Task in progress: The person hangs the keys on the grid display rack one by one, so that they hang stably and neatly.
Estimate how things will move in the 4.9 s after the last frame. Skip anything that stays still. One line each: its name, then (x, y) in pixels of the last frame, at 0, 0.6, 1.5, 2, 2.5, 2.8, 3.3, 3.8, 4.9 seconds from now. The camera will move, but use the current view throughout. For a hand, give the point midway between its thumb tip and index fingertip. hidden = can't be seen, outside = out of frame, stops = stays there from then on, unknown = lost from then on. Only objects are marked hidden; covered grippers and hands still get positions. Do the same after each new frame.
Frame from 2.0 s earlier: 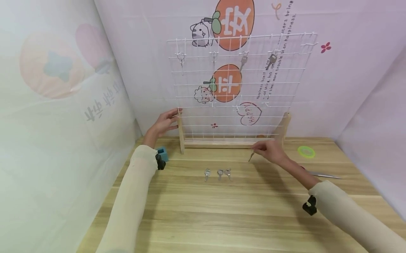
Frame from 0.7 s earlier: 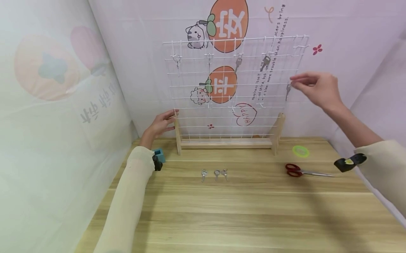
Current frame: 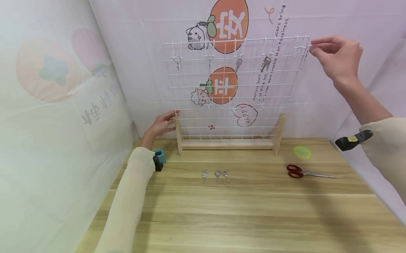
silver key with ring: (305, 56) (306, 59) (304, 59) (296, 57) stops
right hand: (317, 45) (318, 43) (318, 44) (316, 55) (291, 85) (274, 106) (249, 134) (230, 154) (208, 170)

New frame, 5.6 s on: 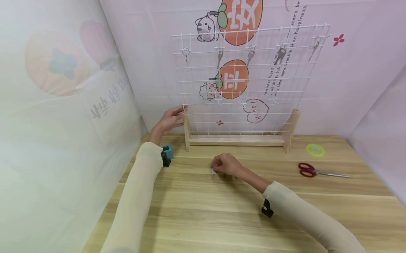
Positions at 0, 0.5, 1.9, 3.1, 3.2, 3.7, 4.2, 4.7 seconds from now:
silver key with ring: (213, 172) (212, 165) (219, 112) stops
right hand: (217, 168) (216, 159) (224, 105) (222, 104) (222, 104) (224, 104) (229, 116) (232, 140)

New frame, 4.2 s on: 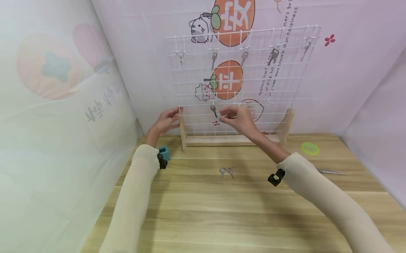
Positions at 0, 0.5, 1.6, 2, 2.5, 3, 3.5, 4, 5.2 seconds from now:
silver key with ring: (222, 171) (222, 171) (222, 172) (222, 172) (222, 168) (226, 154) (236, 136) (242, 119) (238, 114)
right hand: (224, 116) (227, 140) (226, 172) (225, 169) (225, 161) (231, 147) (240, 130) (248, 111) (247, 110)

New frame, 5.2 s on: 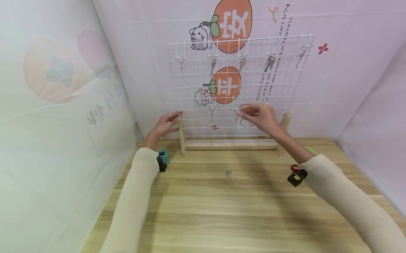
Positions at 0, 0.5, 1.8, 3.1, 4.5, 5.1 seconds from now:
silver key with ring: (229, 175) (229, 175) (229, 175) (230, 175) (252, 162) (258, 149)
right hand: (245, 114) (247, 126) (238, 157) (234, 171) (256, 157) (263, 143)

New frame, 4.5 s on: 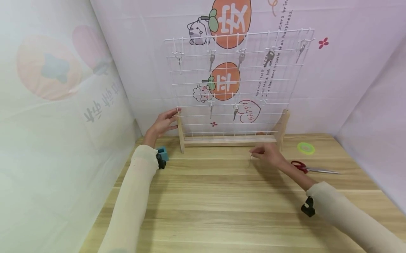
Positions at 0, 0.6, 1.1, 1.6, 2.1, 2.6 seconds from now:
silver key with ring: (251, 159) (258, 146) (267, 127) (269, 113) (266, 113) (265, 110)
right hand: (255, 154) (263, 140) (272, 121) (275, 106) (272, 105) (276, 104)

